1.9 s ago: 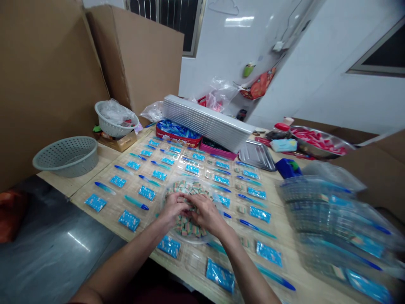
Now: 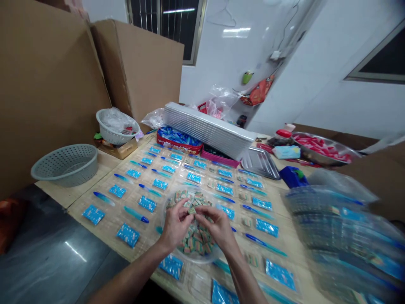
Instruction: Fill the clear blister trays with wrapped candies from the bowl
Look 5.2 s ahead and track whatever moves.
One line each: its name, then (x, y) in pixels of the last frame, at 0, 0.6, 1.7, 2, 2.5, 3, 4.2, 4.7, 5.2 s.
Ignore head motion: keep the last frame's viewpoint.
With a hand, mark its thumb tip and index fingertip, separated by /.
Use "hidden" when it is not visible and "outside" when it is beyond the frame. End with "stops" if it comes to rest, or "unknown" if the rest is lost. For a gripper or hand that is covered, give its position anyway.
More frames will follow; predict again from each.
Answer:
stack of tan and green wrapped candies: (193, 213) (184, 174) (186, 168) hidden hidden hidden hidden hidden hidden
right hand: (195, 215)/(195, 212) (184, 174)/(187, 175) (188, 171)/(185, 173) (199, 197)/(198, 198) (197, 215)/(194, 215) (197, 217)/(195, 216) (198, 214)/(201, 212) (202, 211)/(208, 213) (203, 210)/(210, 213)

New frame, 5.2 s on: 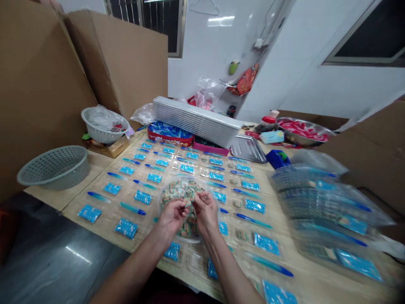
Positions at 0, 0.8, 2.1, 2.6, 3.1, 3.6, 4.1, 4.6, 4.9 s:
stack of tan and green wrapped candies: (189, 202) (187, 206) (186, 207) (188, 207) (185, 211) (186, 210) (188, 209) stops
left hand: (187, 203)/(183, 202) (185, 210)/(185, 204) (187, 206)/(184, 202) (190, 208)/(186, 202) (186, 212)/(185, 199) (191, 217)/(189, 202) (189, 208)/(184, 199) (189, 211)/(185, 198) (185, 210)/(185, 195)
right hand: (194, 195)/(201, 197) (189, 205)/(193, 202) (186, 213)/(184, 201) (191, 212)/(182, 205) (186, 220)/(179, 204) (188, 221)/(183, 217) (186, 218)/(187, 208) (189, 214)/(182, 209) (190, 214)/(189, 202)

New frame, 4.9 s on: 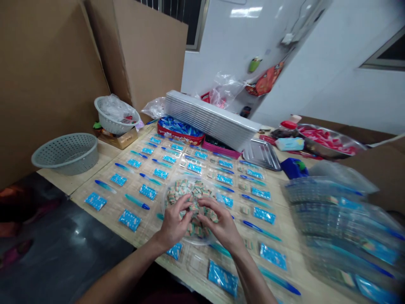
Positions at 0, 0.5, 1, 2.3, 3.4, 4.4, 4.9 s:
stack of tan and green wrapped candies: (194, 208) (196, 211) (198, 212) (196, 262) stops
left hand: (191, 211)/(192, 195) (192, 215)/(197, 199) (200, 216)/(198, 196) (188, 210)/(187, 199) (179, 202)/(183, 202) (186, 200)/(184, 196) (187, 198)/(182, 195)
right hand: (196, 215)/(196, 203) (199, 217)/(195, 209) (203, 212)/(203, 215) (200, 261)/(198, 269) (191, 219)/(190, 218) (193, 203)/(191, 201) (194, 203)/(191, 202)

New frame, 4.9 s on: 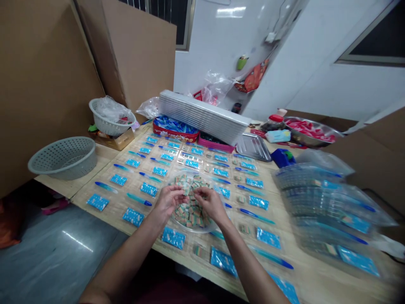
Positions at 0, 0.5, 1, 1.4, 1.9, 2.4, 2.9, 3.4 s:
left hand: (188, 191)/(183, 189) (187, 190)/(184, 188) (194, 194)/(188, 192) (195, 197)/(191, 194) (193, 203)/(192, 190) (195, 205)/(192, 192) (198, 198)/(190, 188) (196, 195)/(187, 185)
right hand: (194, 196)/(192, 195) (194, 201)/(191, 202) (195, 195)/(193, 196) (193, 198)/(190, 197) (194, 210)/(188, 203) (193, 206)/(191, 205) (195, 200)/(196, 199) (195, 198)/(194, 196)

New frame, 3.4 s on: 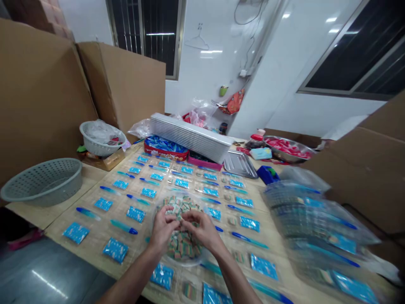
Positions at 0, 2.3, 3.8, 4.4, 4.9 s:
stack of tan and green wrapped candies: (180, 219) (159, 158) hidden hidden hidden
left hand: (183, 220)/(174, 208) (163, 200)/(163, 201) (169, 224)/(177, 224) (175, 213)/(172, 209) (180, 212)/(178, 214)
right hand: (182, 223)/(181, 221) (160, 158)/(159, 161) (186, 220)/(182, 223) (185, 217)/(180, 217) (178, 216)/(182, 215)

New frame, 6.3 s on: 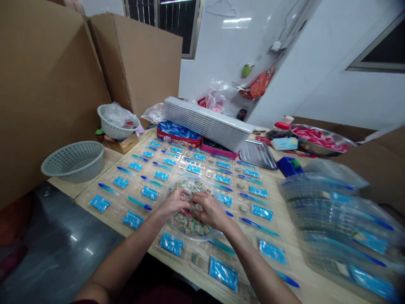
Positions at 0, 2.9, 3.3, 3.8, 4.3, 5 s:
stack of tan and green wrapped candies: (189, 202) (157, 140) hidden hidden hidden hidden
left hand: (194, 207)/(191, 195) (170, 183)/(177, 188) (164, 177)/(168, 182) (176, 185)/(179, 189) (177, 185)/(180, 187) (180, 186)/(183, 188)
right hand: (192, 209)/(189, 207) (160, 142)/(159, 144) (197, 185)/(193, 183) (194, 193)/(188, 194) (187, 194)/(182, 187) (185, 204)/(180, 191)

